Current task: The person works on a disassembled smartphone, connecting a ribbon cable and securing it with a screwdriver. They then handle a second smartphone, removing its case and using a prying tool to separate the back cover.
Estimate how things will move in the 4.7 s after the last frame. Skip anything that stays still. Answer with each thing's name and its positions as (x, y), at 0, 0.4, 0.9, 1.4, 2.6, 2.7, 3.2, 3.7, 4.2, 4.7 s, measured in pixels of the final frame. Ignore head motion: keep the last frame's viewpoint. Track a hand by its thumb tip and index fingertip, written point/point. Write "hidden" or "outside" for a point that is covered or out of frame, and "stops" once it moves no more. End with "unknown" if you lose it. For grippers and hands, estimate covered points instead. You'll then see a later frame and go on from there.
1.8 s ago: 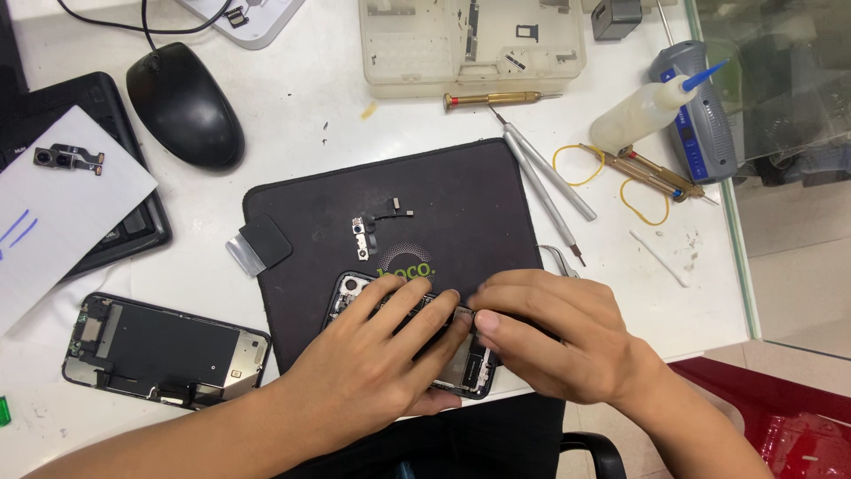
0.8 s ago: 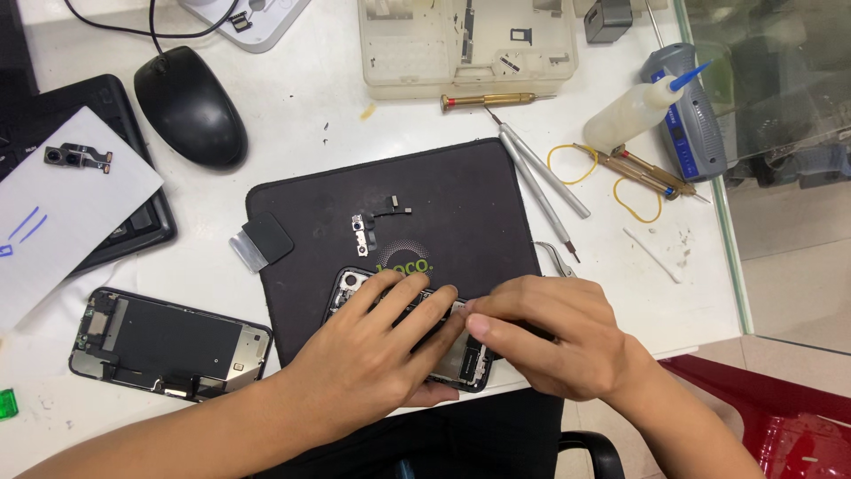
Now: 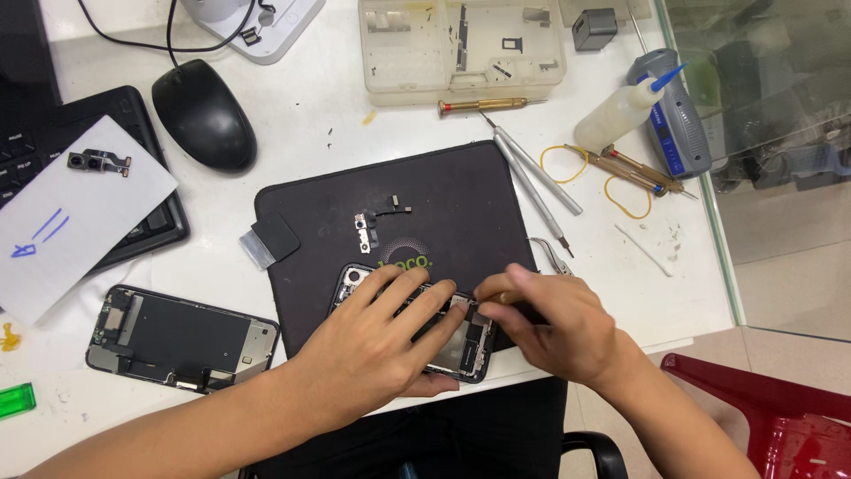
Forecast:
gold precision screwdriver: (500, 295) (505, 293) (504, 296) (507, 291) hidden hidden (533, 318) (525, 296) stops
left hand: (453, 391)/(456, 305) (455, 394)/(457, 308) (454, 393)/(457, 307) (452, 393)/(457, 308) (583, 457)/(605, 442) (566, 460)/(600, 435) (471, 400)/(479, 314) (462, 401)/(466, 313) stops
right hand: (484, 307)/(510, 265) (490, 304)/(520, 262) (488, 303)/(518, 265) (493, 300)/(521, 258) (619, 403)/(634, 374) (620, 409)/(637, 380) (503, 323)/(512, 307) (508, 300)/(543, 265) (502, 307)/(532, 269) (505, 306)/(536, 268)

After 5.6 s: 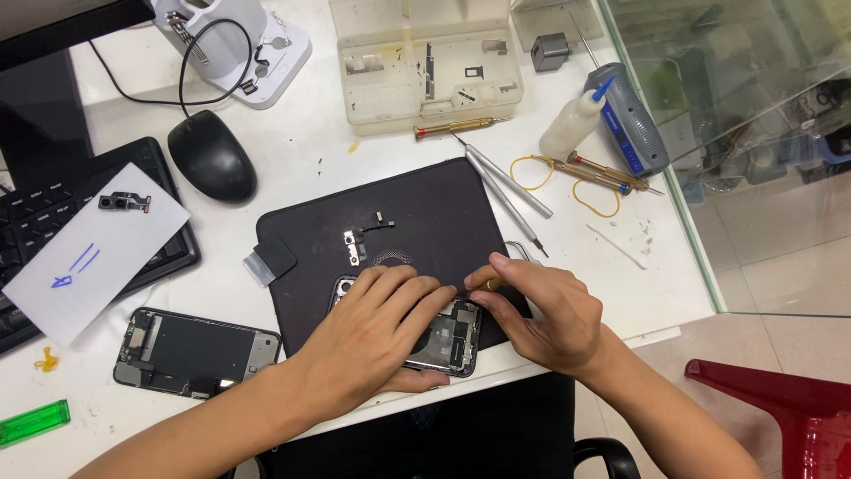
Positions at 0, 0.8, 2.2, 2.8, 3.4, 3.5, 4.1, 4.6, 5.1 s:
gold precision screwdriver: (487, 286) (484, 283) (476, 286) hidden hidden hidden (536, 256) (544, 258) (552, 260)
dark blue smartphone: hidden hidden hidden hidden hidden hidden hidden (429, 297) (412, 406)
black phone case: hidden hidden hidden hidden hidden hidden hidden (429, 294) (413, 404)
left hand: (443, 390)/(445, 292) (448, 390)/(448, 300) (448, 392)/(447, 289) (448, 414)/(452, 327) (451, 416)/(457, 330) (459, 385)/(461, 309) unknown
right hand: (476, 294)/(494, 253) (474, 293)/(487, 250) (465, 296)/(477, 255) (467, 329)/(456, 299) (480, 339)/(471, 317) (482, 332)/(474, 309) (534, 229)/(548, 168) (517, 267)/(496, 242) (474, 401)/(415, 329)

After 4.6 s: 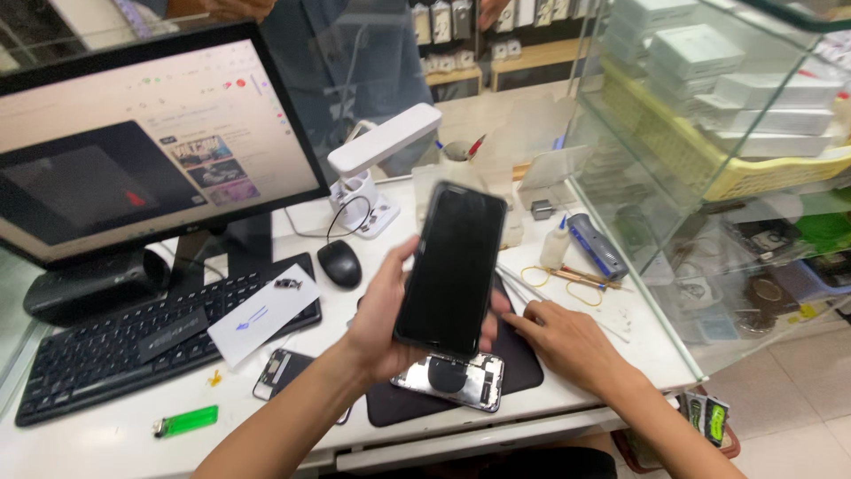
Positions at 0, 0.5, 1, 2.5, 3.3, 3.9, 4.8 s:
dark blue smartphone: (451, 270) (445, 380) (443, 330) (441, 408) outside outside outside
black phone case: (451, 270) (447, 380) (446, 331) (447, 410) outside outside outside
left hand: (415, 233)/(498, 282) (444, 323)/(466, 404) (382, 288)/(428, 282) (441, 324)/(428, 354) (436, 428)/(425, 462) outside (424, 476)/outside
right hand: (528, 339)/(510, 319) (490, 407)/(448, 325) (450, 388)/(471, 298) (437, 466)/(478, 369) outside/(461, 444) outside (586, 456)/(566, 470)

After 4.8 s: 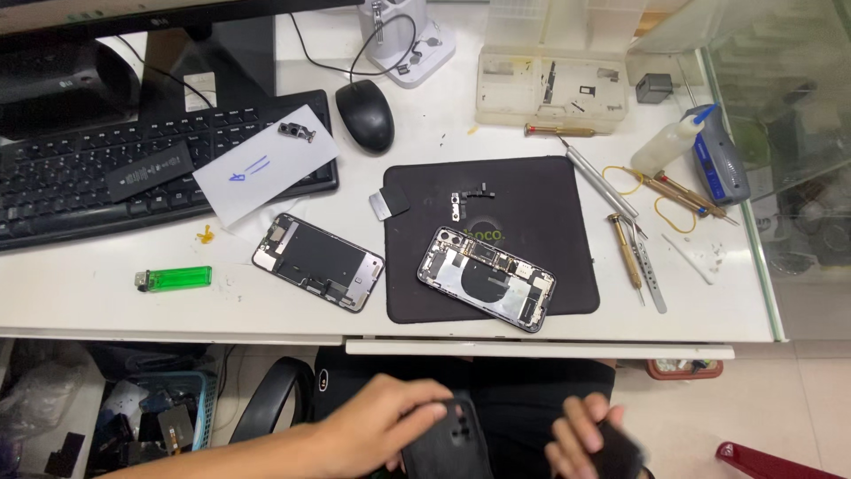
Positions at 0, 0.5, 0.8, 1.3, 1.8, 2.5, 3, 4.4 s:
dark blue smartphone: (612, 454) (554, 355) (538, 333) (533, 329) (534, 310) (501, 291) (504, 289) (502, 327)
black phone case: (445, 443) (286, 170) (294, 150) (312, 154) stops
left hand: (444, 410)/(458, 412) (248, 105)/(246, 115) (250, 97)/(240, 104) (314, 149)/(302, 132) (500, 336)/(513, 336) (467, 269)/(473, 275) (473, 265)/(476, 273) (477, 347)/(472, 312)
right hand: (621, 409)/(598, 421) (542, 237)/(550, 277) (532, 224)/(539, 258) (538, 221)/(539, 257) (544, 197)/(544, 233) (585, 266)/(571, 229) (587, 265)/(573, 228) (574, 315)/(582, 273)

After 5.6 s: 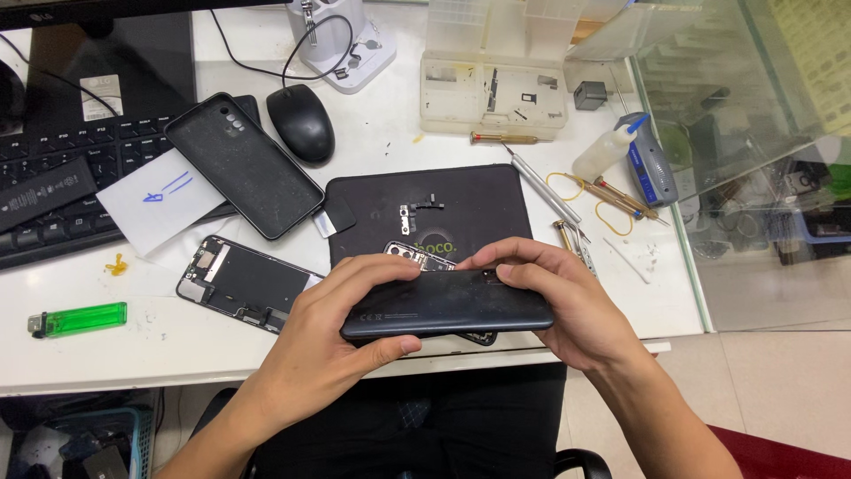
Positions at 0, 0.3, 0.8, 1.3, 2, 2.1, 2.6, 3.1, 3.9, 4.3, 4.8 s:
opened smartphone chassis: (439, 282) (439, 282) (439, 282) (439, 282) (439, 282) (439, 282) (439, 282) (415, 280) (108, 167) (89, 160) (97, 166)
dark blue smartphone: (447, 303) (442, 305) (437, 305) (445, 316) (448, 321) (448, 321) (390, 267) (155, 318) (241, 357) (234, 348) (285, 367)
left hand: (421, 352)/(415, 278) (416, 343)/(410, 275) (411, 334)/(406, 280) (421, 370)/(409, 288) (431, 388)/(395, 272) (432, 385)/(391, 267) (371, 328)/(311, 186) (112, 381)/(67, 263) (179, 419)/(185, 284) (173, 374)/(187, 315) (251, 381)/(256, 325)
right hand: (503, 269)/(478, 262) (502, 275)/(476, 266) (498, 275)/(470, 276) (496, 288)/(476, 268) (497, 288)/(485, 267) (495, 286)/(483, 268) (456, 245)/(436, 216) (435, 330)/(436, 241) (163, 212)/(136, 120) (118, 192)/(97, 119) (309, 213)/(292, 157)

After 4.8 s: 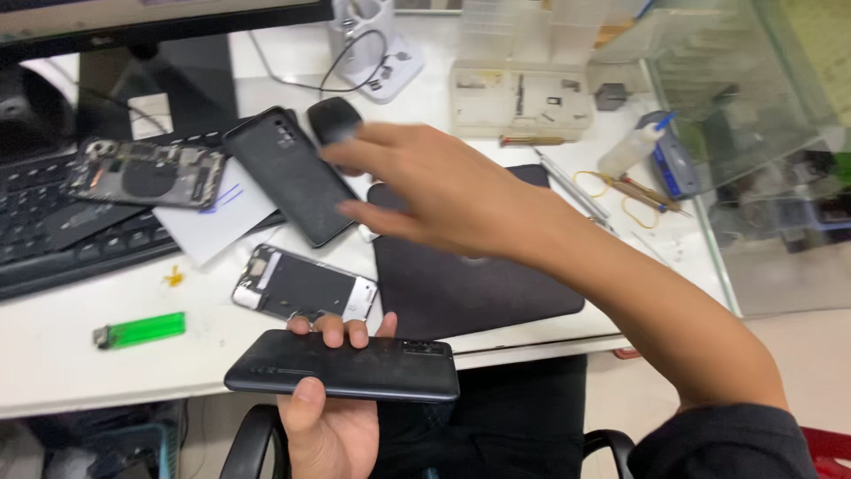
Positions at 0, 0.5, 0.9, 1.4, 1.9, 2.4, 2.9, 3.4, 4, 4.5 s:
dark blue smartphone: (342, 366) (432, 315) (446, 311) (457, 312) (473, 293) (482, 300) (487, 299) (485, 294) (479, 293) (478, 291)
small thin metal prying tool: hidden hidden hidden hidden hidden hidden (380, 63) (556, 270) (533, 284) (529, 283)
left hand: (315, 379)/(307, 327) (425, 315)/(396, 292) (445, 313)/(400, 274) (455, 312)/(407, 290) (453, 291)/(416, 288) (463, 306)/(438, 292) (470, 305)/(445, 290) (505, 300)/(497, 277) stops
right hand: (360, 215)/(342, 162) (606, 249)/(604, 237) (607, 192)/(604, 185) (614, 171)/(615, 161) (385, 63)/(381, 63) (371, 53)/(377, 47) (383, 58)/(385, 47) (563, 266)/(562, 255) (548, 283)/(543, 275) (544, 290)/(539, 277)

